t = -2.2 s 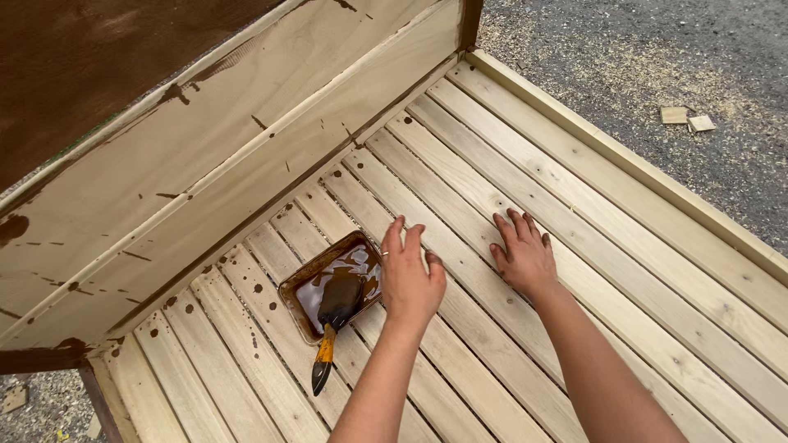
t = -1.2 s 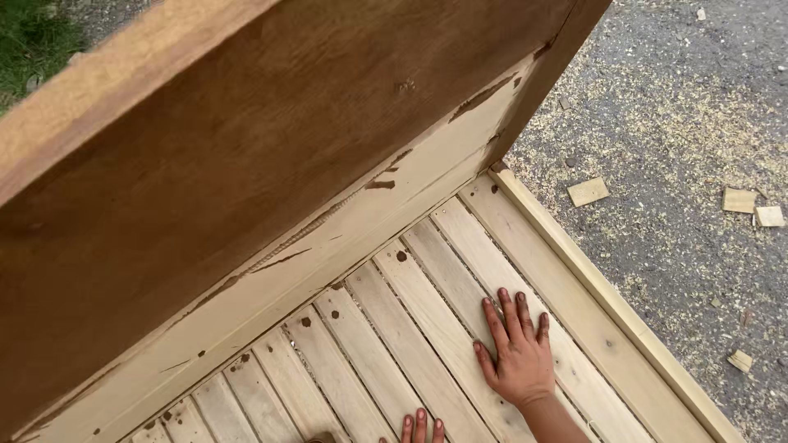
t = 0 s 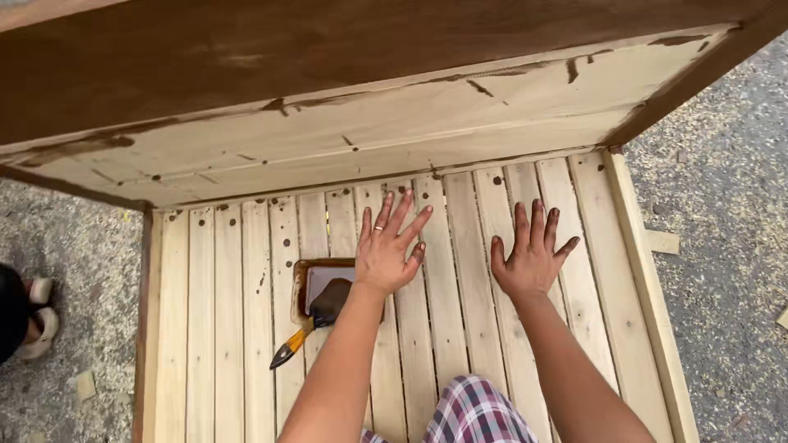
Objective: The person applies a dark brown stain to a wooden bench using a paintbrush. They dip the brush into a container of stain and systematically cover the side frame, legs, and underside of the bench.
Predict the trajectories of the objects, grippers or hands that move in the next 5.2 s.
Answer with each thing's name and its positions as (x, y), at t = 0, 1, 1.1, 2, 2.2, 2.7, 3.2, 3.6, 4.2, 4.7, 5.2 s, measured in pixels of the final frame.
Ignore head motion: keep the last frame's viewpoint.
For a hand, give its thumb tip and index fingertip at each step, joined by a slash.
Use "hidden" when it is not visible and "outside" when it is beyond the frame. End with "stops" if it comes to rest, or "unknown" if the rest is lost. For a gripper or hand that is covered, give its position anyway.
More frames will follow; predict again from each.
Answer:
cloth-wrapped paintbrush with yellow and black handle: (313, 322) (371, 269) (373, 269) (367, 284) (367, 290) (391, 276) (324, 63) (279, 2) outside (57, 20) outside
left hand: (420, 242)/(430, 202) (289, 279)/(288, 268) (292, 279)/(287, 265) (309, 286)/(298, 270) (305, 288)/(291, 269) (300, 274)/(280, 250) (286, 228)/(261, 195) (270, 229)/(245, 195) (248, 198)/(221, 164) (220, 206)/(196, 174) (266, 189)/(244, 154)
right hand: (494, 233)/(521, 191) (362, 266)/(375, 260) (365, 269)/(375, 260) (366, 290)/(368, 278) (369, 290)/(371, 279) (390, 271)/(396, 264) (342, 89)/(327, 56) (292, 31)/outside (418, 18)/outside (80, 29)/(41, 7) outside

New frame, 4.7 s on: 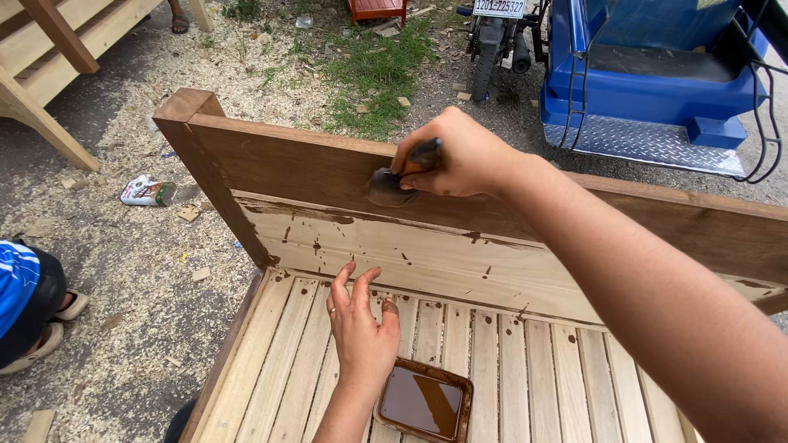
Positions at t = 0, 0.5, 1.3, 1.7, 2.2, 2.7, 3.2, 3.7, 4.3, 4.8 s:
cloth-wrapped paintbrush with yellow and black handle: (401, 176) (706, 218) (527, 266) (654, 290) (431, 275) (677, 343) (607, 331) outside (763, 365) (703, 366)
left hand: (387, 304)/(379, 274) (427, 302)/(422, 272) (572, 369)/(576, 365) (514, 384)/(523, 384) (438, 343)/(445, 339) (469, 362)/(479, 361) (469, 345)/(476, 339) (498, 354)/(505, 349) (560, 368)/(568, 361) (627, 378)/(627, 368)
right hand: (413, 185)/(400, 169) (702, 224)/(695, 207) (535, 279)/(536, 261) (647, 298)/(651, 284) (435, 288)/(437, 271) (672, 352)/(689, 346) (595, 336)/(612, 332) outside (754, 371)/(781, 367) (716, 375)/(739, 368)

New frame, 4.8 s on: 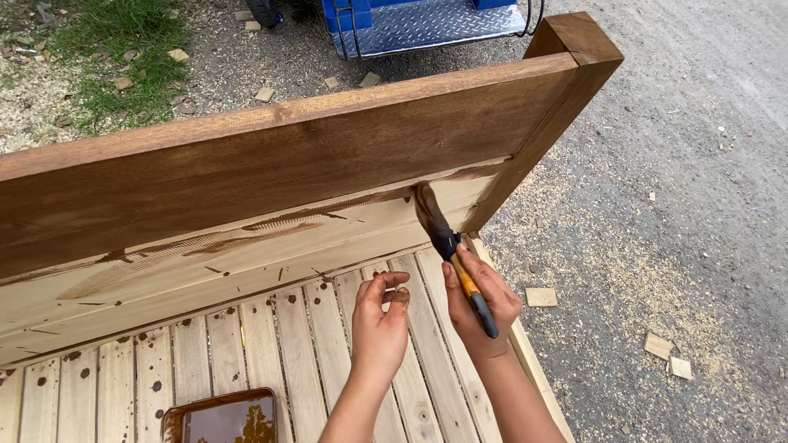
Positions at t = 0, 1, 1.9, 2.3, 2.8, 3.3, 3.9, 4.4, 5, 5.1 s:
cloth-wrapped paintbrush with yellow and black handle: (451, 250) (510, 236) (476, 241) (466, 248) (465, 260) (494, 249) (451, 247) (460, 239) (451, 239) (410, 251)
left hand: (402, 290)/(404, 278) (386, 291)/(386, 277) (384, 296)/(386, 281) (387, 294)/(389, 281) (388, 297)/(390, 284) (374, 305)/(377, 292) (351, 315)/(354, 301) (322, 325)/(326, 312) (305, 331)/(310, 315) (298, 334)/(303, 317)
right hand: (461, 254)/(478, 238) (486, 246)/(502, 233) (474, 256)/(491, 243) (469, 258)/(484, 246) (465, 259)/(477, 248) (480, 256)/(489, 246) (442, 253)/(462, 241) (463, 253)/(470, 234) (446, 248)/(465, 232) (404, 261)/(421, 243)

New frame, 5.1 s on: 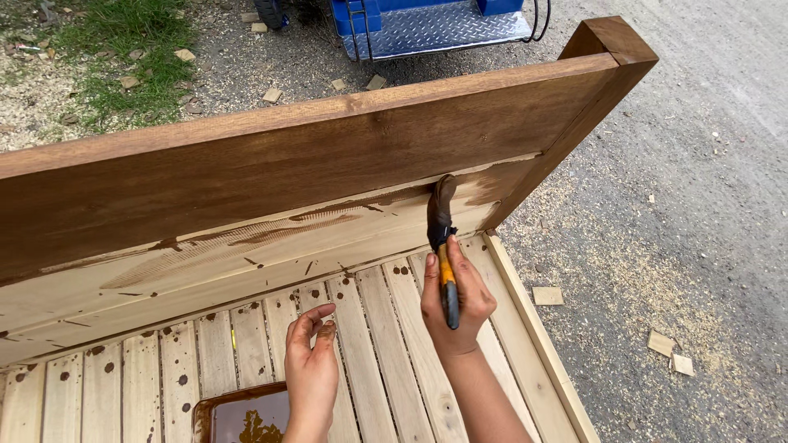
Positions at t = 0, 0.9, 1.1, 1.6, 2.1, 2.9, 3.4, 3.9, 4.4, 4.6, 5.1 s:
cloth-wrapped paintbrush with yellow and black handle: (442, 244) (510, 222) (512, 223) (522, 219) (576, 204) (392, 246) (396, 247) (314, 237) (440, 200) (355, 209) (206, 222)
left hand: (326, 326)/(330, 311) (375, 314)/(376, 301) (366, 317)/(369, 304) (374, 314)/(376, 303) (392, 291)/(394, 279) (391, 270)/(403, 278) (401, 254)/(414, 263) (306, 304)/(290, 285) (243, 304)/(186, 288) (229, 317)/(170, 303) (105, 374)/(43, 369)
right hand: (436, 254)/(453, 236) (531, 231)/(525, 229) (532, 227)/(525, 228) (543, 222)/(535, 224) (594, 205)/(584, 207) (403, 252)/(419, 235) (427, 278)/(425, 252) (337, 249)/(349, 243) (447, 213)/(454, 204) (373, 221)/(381, 209) (232, 235)/(257, 228)

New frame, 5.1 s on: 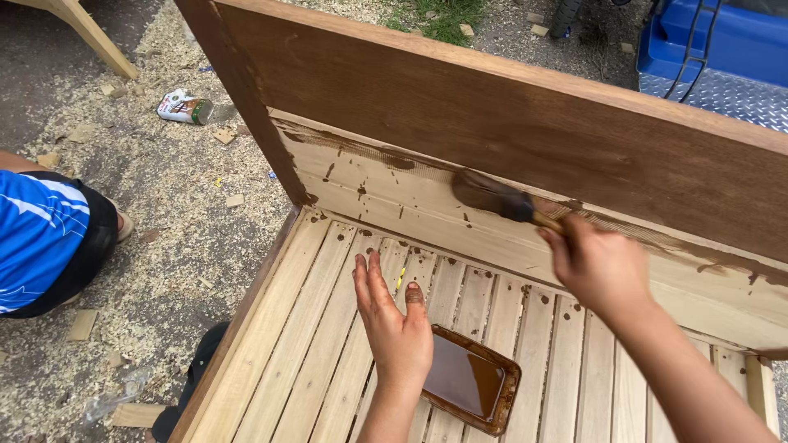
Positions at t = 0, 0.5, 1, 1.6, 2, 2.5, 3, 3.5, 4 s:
cloth-wrapped paintbrush with yellow and black handle: (523, 209) (394, 192) (369, 203) (497, 235) (617, 313) (595, 334) (585, 327) stops
left hand: (413, 288)/(375, 255) (380, 307)/(353, 274) (356, 304)/(336, 277) (441, 313)/(428, 283) (579, 350)/(575, 338) (613, 355)/(620, 369) (589, 354)/(585, 371) stops
right hand: (545, 234)/(563, 239) (415, 219)/(428, 223) (394, 234)/(393, 214) (530, 275)/(503, 242) (625, 354)/(644, 328) (647, 365)/(657, 368) (601, 335)/(602, 344) (604, 332)/(600, 338) (598, 329)/(589, 350)

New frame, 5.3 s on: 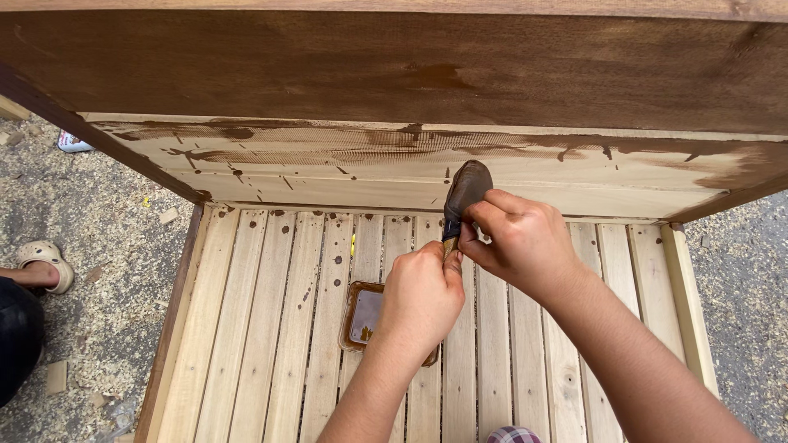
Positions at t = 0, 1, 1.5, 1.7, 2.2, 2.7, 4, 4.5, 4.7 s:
cloth-wrapped paintbrush with yellow and black handle: (454, 225) (427, 251) (420, 246) (419, 247) (419, 252) (429, 247) (408, 238) (392, 234) (397, 234)
left hand: (456, 253)/(445, 270) (422, 271)/(422, 289) (413, 270)/(415, 280) (407, 275)/(408, 275) (408, 271)/(412, 284) (412, 256)/(433, 285) (398, 241)/(423, 269) (393, 240)/(411, 252) (388, 241)/(419, 265)
right hand: (467, 229)/(473, 218) (436, 253)/(441, 247) (431, 235)/(453, 259) (417, 248)/(432, 269) (417, 264)/(415, 288) (453, 254)/(458, 285) (433, 240)/(427, 256) (415, 251)/(415, 238) (413, 256)/(406, 239)

